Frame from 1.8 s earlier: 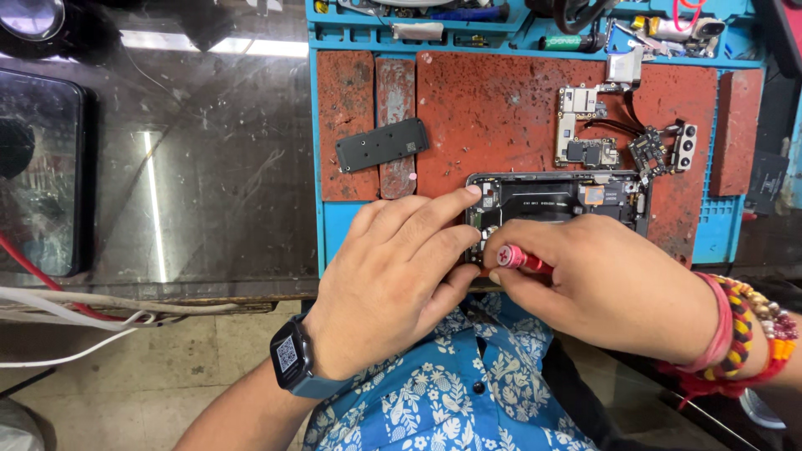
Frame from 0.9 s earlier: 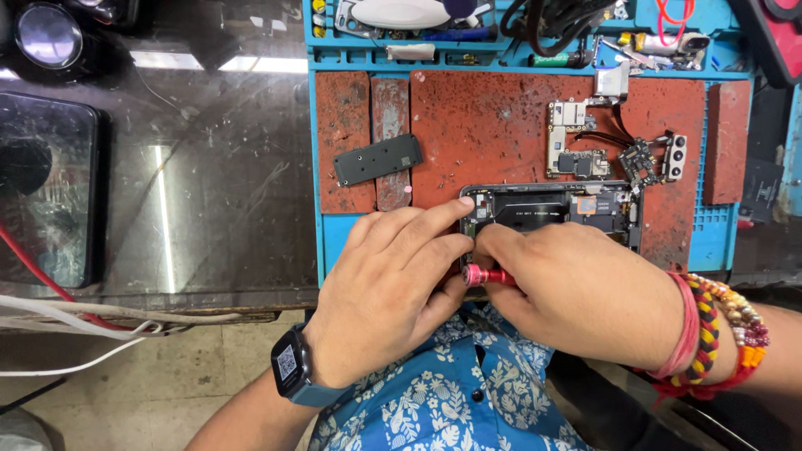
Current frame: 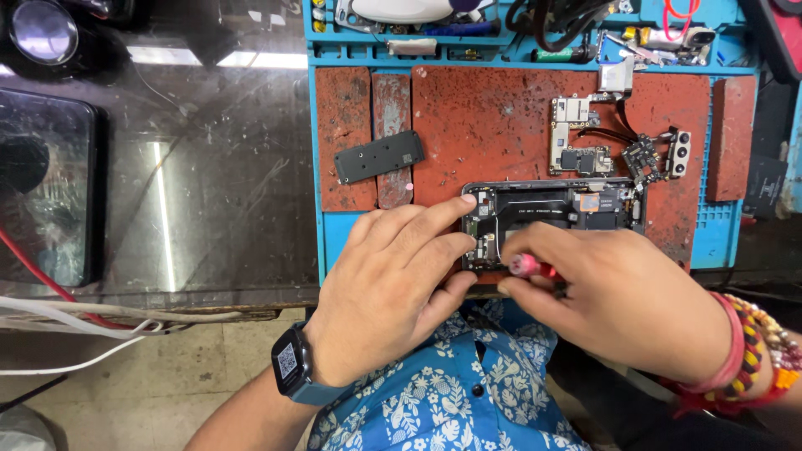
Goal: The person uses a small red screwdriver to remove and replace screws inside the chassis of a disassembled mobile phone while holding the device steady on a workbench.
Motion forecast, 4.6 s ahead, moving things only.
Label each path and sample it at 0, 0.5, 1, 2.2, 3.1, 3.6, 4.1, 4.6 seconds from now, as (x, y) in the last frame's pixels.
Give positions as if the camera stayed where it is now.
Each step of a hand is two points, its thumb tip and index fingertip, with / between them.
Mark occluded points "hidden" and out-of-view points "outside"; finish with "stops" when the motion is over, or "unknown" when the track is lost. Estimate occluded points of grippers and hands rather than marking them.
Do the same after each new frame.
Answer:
small red screwdriver: (536, 268) (583, 289) (569, 316) outside (709, 162) (546, 262) (600, 266) (788, 269)
thin white antenna cable: (497, 241) (497, 241) (497, 241) (497, 241) (497, 241) (495, 242) (537, 234) (529, 258)
thin black antenna cable with metal tip: hidden (532, 264) (532, 263) hidden (515, 133) stops
left hand: (465, 284)/(465, 244) (469, 285)/(479, 253) (480, 277)/(481, 258) (480, 283)/(484, 249) (473, 278)/(478, 241) (472, 277)/(474, 226) (474, 278)/(477, 230) (479, 275)/(493, 230)
right hand: (509, 294)/(514, 252) (541, 291)/(550, 257) (543, 280)/(548, 261) (686, 243)/(690, 239) (633, 201)/(606, 192) (501, 270)/(512, 244) (542, 259)/(549, 249) (785, 255)/(710, 248)

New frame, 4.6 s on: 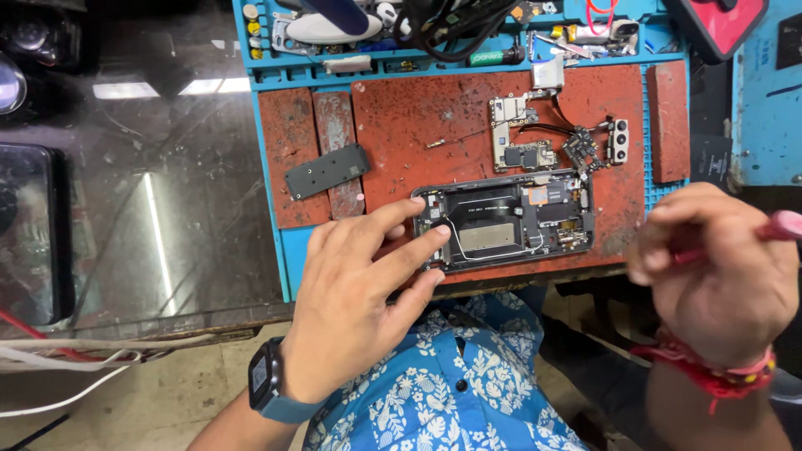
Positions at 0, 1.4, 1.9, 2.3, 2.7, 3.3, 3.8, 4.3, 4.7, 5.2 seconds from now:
small red screwdriver: (727, 243) (518, 321) (571, 340) (562, 324) (630, 261) (475, 226) (593, 221) (534, 302) (529, 298) (564, 313)
thin white antenna cable: (479, 258) (491, 249) (491, 205) (457, 147) stops
left hand: (435, 279)/(441, 234) (459, 272)/(484, 238) (454, 235)/(471, 213) (418, 174)/(442, 140) (416, 246)/(430, 208) (429, 285)/(426, 260) (428, 284)/(425, 259) stops
right hand: (721, 230)/(656, 230) (495, 348)/(507, 328) (553, 373)/(570, 347) (551, 359)/(560, 330) (648, 253)/(630, 248) (475, 244)/(455, 210) (611, 194)/(564, 215) (489, 285)/(516, 281) (482, 285)/(509, 281) (516, 280)/(535, 276)

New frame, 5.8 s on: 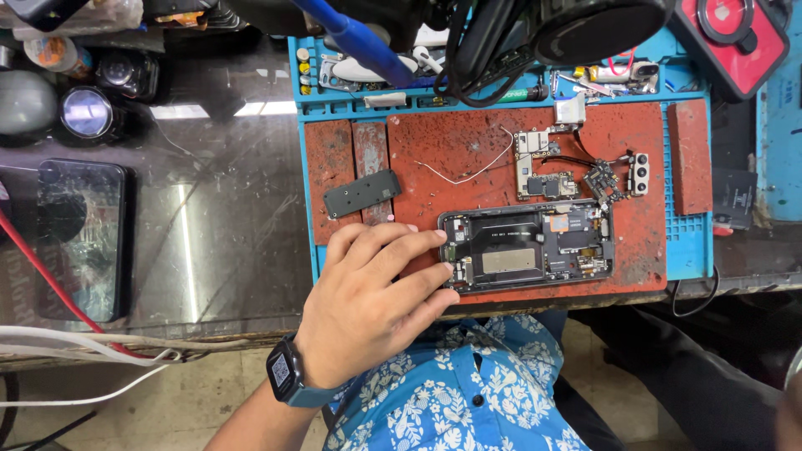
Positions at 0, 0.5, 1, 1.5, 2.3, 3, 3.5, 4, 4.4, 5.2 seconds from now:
small red screwdriver: hidden hidden (623, 325) (531, 319) (525, 339) (598, 250) (603, 251) (614, 241) (606, 291) (533, 296)
right hand: (552, 231)/(554, 227) (571, 223)/(561, 228) (648, 292)/(591, 302) (488, 302)/(510, 303) (487, 310)/(499, 315) (553, 240)/(564, 204) (531, 248)/(537, 219) (553, 237)/(561, 215) (664, 277)/(582, 276) (504, 296)/(518, 277)

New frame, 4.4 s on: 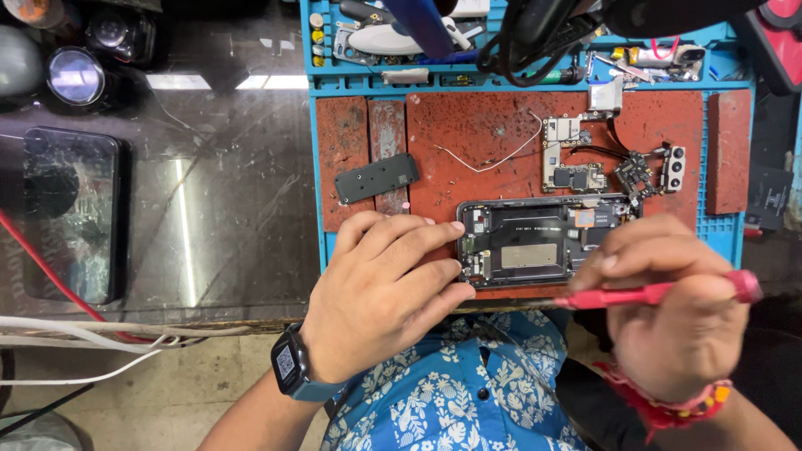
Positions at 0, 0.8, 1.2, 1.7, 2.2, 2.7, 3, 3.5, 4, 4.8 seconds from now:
small red screwdriver: (645, 296) (562, 296) (733, 269) (719, 266) (575, 325) (549, 323) (553, 321) (652, 284) (522, 298) (458, 293)
wide black flex ribbon cable: (526, 229) (526, 229) (526, 229) (526, 229) (526, 229) (526, 229) (526, 229) (511, 234) (485, 238) (487, 236)
right hand: (717, 286)/(617, 277) (528, 294)/(546, 275) (748, 229)/(717, 206) (765, 228)/(709, 259) (513, 298)/(546, 306) (490, 290)/(518, 302) (492, 291)/(522, 301) (574, 260)/(543, 244) (497, 279)/(500, 247) (486, 285)/(472, 256)

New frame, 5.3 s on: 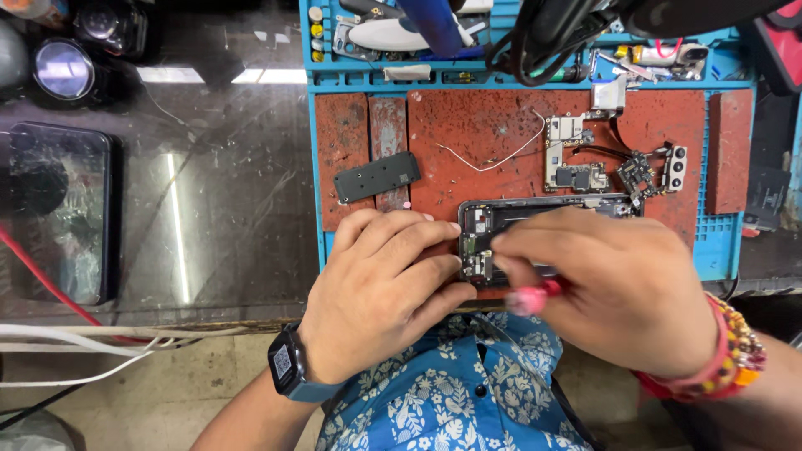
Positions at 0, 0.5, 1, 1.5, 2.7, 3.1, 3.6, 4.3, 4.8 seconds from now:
small red screwdriver: (536, 296) (559, 293) (569, 329) (516, 346) (564, 335) (589, 317) (573, 343) (532, 331) (510, 327)
wide black flex ribbon cable: (491, 238) (525, 231) (525, 231) (525, 231) (525, 231) (544, 232) (471, 277) (425, 298) (425, 298)
left hand: (468, 297)/(449, 265) (468, 298)/(454, 265) (466, 296)/(457, 252) (466, 297)/(459, 252) (465, 298)/(469, 246) (512, 282)/(541, 216) (492, 265)/(525, 203) (450, 284)/(463, 269) (449, 287)/(459, 272)
right hand: (509, 278)/(506, 246) (531, 299)/(529, 277) (539, 321)/(556, 317) (485, 316)/(509, 329) (522, 300)/(556, 317) (547, 279)/(579, 294) (530, 308)/(560, 324) (494, 302)/(518, 316) (481, 304)/(496, 319)

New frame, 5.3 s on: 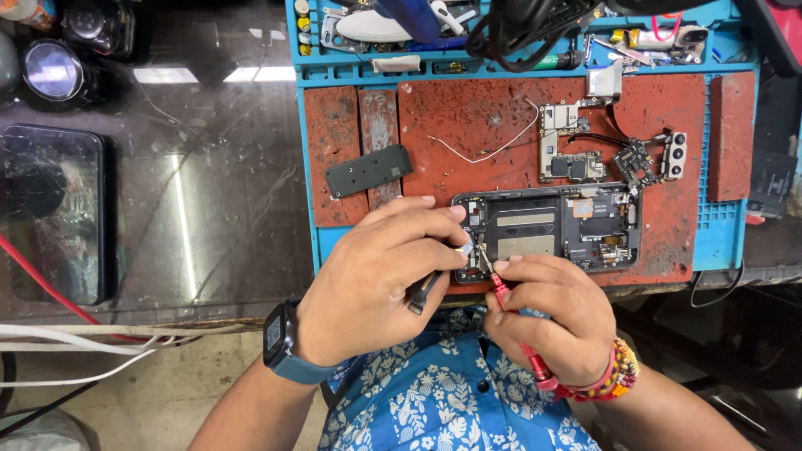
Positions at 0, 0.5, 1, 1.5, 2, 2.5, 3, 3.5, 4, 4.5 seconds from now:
small red screwdriver: (518, 326) (508, 321) (510, 322) (528, 325) (535, 323) (530, 323) (521, 321) (502, 311) (716, 367) (515, 258)
right hand: (486, 292)/(499, 314) (477, 295)/(489, 314) (481, 298)/(490, 317) (492, 294)/(511, 313) (494, 296)/(513, 310) (492, 302)/(510, 312) (487, 307)/(501, 315) (477, 315)/(480, 318) (628, 296)/(624, 278) (490, 269)/(485, 239)

